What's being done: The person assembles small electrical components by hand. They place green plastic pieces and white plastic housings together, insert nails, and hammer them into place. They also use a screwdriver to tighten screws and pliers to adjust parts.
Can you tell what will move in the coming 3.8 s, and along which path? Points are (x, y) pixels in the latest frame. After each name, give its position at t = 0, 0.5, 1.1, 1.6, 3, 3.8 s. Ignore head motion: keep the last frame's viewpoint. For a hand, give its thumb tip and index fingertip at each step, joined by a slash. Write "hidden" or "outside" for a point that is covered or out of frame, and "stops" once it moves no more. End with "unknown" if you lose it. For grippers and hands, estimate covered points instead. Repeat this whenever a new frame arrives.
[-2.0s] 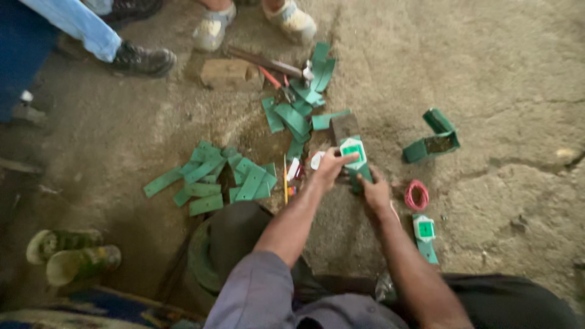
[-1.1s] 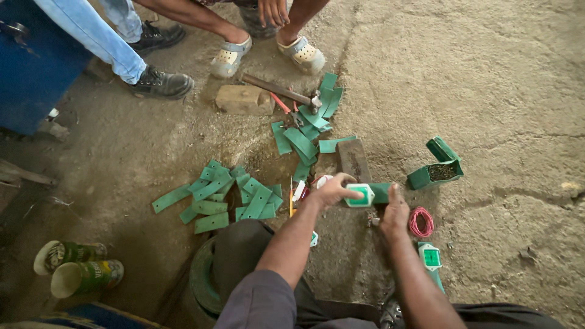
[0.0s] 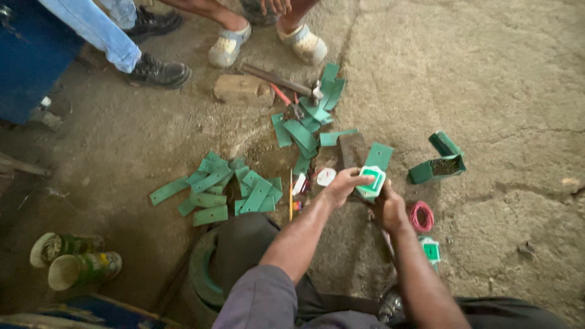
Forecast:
green and white switch housing on green strip: (373, 176) (365, 174) (359, 191) (349, 189) stops
left hand: (372, 178)/(373, 174) (365, 174)/(365, 168) (363, 195)/(361, 192) (356, 192)/(349, 183) (347, 191)/(344, 187) (349, 195)/(347, 190)
right hand: (390, 177)/(370, 172) (362, 201)/(359, 199) (432, 195)/(429, 201) (441, 170)/(447, 173) (423, 162)/(418, 156) (360, 175)/(358, 171)

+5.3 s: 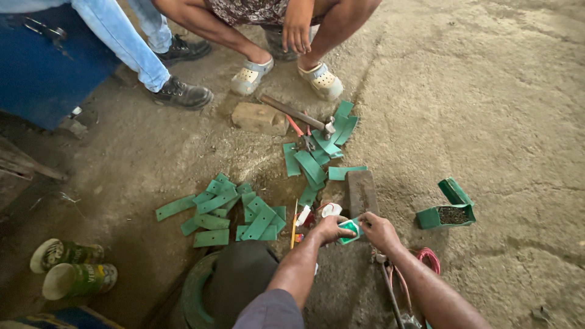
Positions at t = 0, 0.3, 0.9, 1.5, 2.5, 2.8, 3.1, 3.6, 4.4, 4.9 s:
green and white switch housing on green strip: (349, 230) (352, 231) (353, 235) (351, 236) (350, 237) (349, 236) (354, 239) (352, 236) (357, 244) (357, 242)
small metal screw: hidden hidden (456, 180) hidden (364, 222) (368, 223) (374, 225) (361, 232) hidden hidden
left hand: (354, 236)/(351, 226) (352, 237)/(350, 228) (355, 244)/(350, 232) (352, 246)/(349, 234) (351, 241)/(349, 228) (352, 241)/(348, 229) (351, 244)/(349, 234) (354, 242)/(353, 231) (361, 247)/(359, 240) (362, 246)/(360, 239)
right hand: (361, 224)/(362, 218) (363, 194)/(360, 193) (497, 202)/(457, 161) (380, 173)/(372, 171) (365, 220)/(364, 217) (362, 223)/(364, 219) (374, 228)/(378, 223) (365, 233)/(364, 229) (367, 241)/(364, 237) (369, 239)/(365, 235)

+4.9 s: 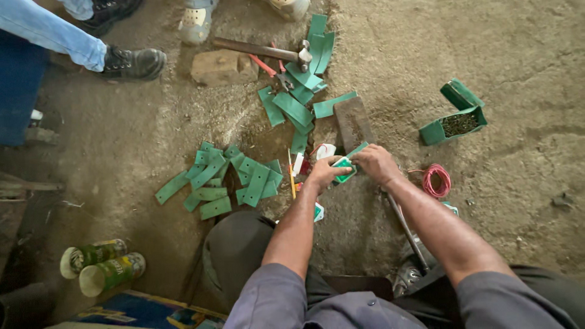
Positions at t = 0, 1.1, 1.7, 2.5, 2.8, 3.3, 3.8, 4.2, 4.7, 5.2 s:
green and white switch housing on green strip: (346, 167) (350, 166) (351, 169) (349, 165) (351, 162) (352, 161) (352, 158) (356, 154) (341, 153) (352, 123)
small dark-handled hammer: (403, 224) (401, 186) (368, 166) (382, 202) (382, 166) (370, 144) (369, 161) (383, 204) (388, 211) (388, 211)
left hand: (351, 171)/(349, 163) (351, 172)/(347, 161) (354, 172)/(351, 170) (351, 170)/(348, 163) (354, 169)/(352, 165) (356, 165)/(352, 162) (354, 160)/(352, 159) (346, 150)/(342, 145) (344, 159)/(345, 152) (353, 131)/(343, 115)
right hand: (357, 161)/(353, 158) (395, 192)/(403, 188) (373, 177)/(374, 161) (382, 211)/(387, 199) (384, 182)/(391, 165) (373, 163)/(376, 140) (370, 176)/(368, 155) (382, 215)/(375, 192) (356, 169)/(398, 145) (370, 126)/(363, 122)

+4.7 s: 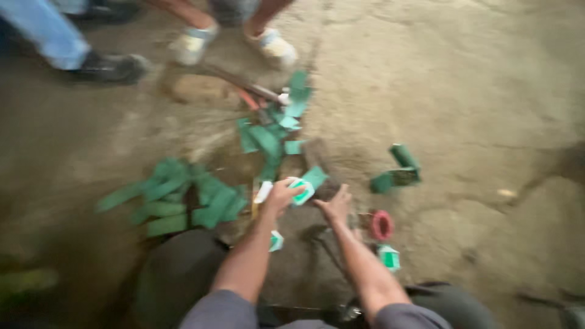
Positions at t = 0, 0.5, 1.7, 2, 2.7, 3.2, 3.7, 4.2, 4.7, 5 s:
green and white switch housing on green strip: (305, 186) (319, 160) (403, 137) (409, 127) (436, 118) (439, 115) (445, 115) (446, 121) (437, 112) (434, 120)
yellow-shaft screwdriver with green handle: (255, 201) (255, 201) (259, 204) (269, 187) (397, 162) (396, 159) (398, 163) (387, 168) (376, 153) (379, 166)
left hand: (308, 192)/(308, 186) (321, 166)/(313, 152) (261, 229)/(254, 230) (271, 200)/(260, 200) (349, 189)/(343, 173) (347, 188)/(349, 186) (347, 186)/(350, 191) (345, 183)/(345, 181) (338, 185)/(333, 177) (345, 192)/(341, 183)
right hand: (315, 203)/(351, 186) (334, 165)/(327, 161) (392, 129)/(400, 125) (394, 130)/(412, 118) (411, 117)/(441, 108) (413, 117)/(442, 105) (419, 120)/(445, 110) (418, 122)/(442, 111) (413, 120)/(441, 111) (412, 123)/(456, 112)

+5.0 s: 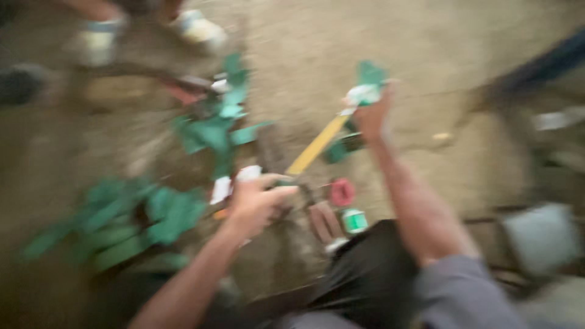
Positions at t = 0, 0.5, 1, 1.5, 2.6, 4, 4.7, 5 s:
green and white switch housing on green strip: (367, 90) (372, 87) (368, 80) (370, 78) (367, 83) (370, 82) (364, 89) (357, 95)
yellow-shaft screwdriver with green handle: (313, 151) (310, 143) (317, 138) (320, 137) (302, 133) (306, 136) (303, 139) (312, 153)
small metal screw: (370, 86) (372, 90) (370, 81) (369, 80) (366, 87) hidden (364, 92) (357, 97)
left hand: (289, 185)/(285, 175) (289, 181)/(283, 164) (293, 183)/(289, 161) (292, 181)/(288, 162) (275, 176)/(273, 160) (286, 180)/(283, 164) (271, 178)/(276, 158) (288, 197)/(290, 181)
right hand: (347, 98)/(385, 78) (351, 97)/(377, 85) (348, 89)/(374, 75) (346, 87)/(375, 71) (347, 94)/(372, 79) (350, 92)/(374, 78) (344, 97)/(367, 84) (341, 102)/(365, 85)

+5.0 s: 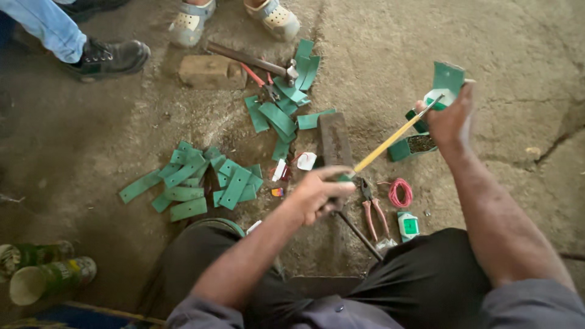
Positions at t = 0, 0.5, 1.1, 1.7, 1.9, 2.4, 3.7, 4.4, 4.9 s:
green and white switch housing on green strip: (442, 93) (432, 97) (428, 93) (335, 163) (330, 165) (334, 162) (329, 164) (331, 162) (334, 165)
yellow-shaft screwdriver with green handle: (381, 149) (372, 153) (356, 141) (311, 199) (308, 203) (306, 185) (304, 201) (302, 182) (305, 195)
left hand: (348, 189)/(351, 173) (341, 174)/(344, 171) (326, 173)/(325, 162) (288, 215)/(290, 213) (288, 218)/(291, 215) (292, 215)/(293, 208) (289, 219)/(286, 209) (271, 204)/(282, 193) (282, 213)/(281, 199)
right hand: (422, 99)/(454, 83) (413, 107)/(442, 93) (404, 107)/(432, 92) (332, 175)/(344, 162) (331, 180)/(342, 167) (329, 177)/(342, 164) (329, 175)/(340, 167) stops

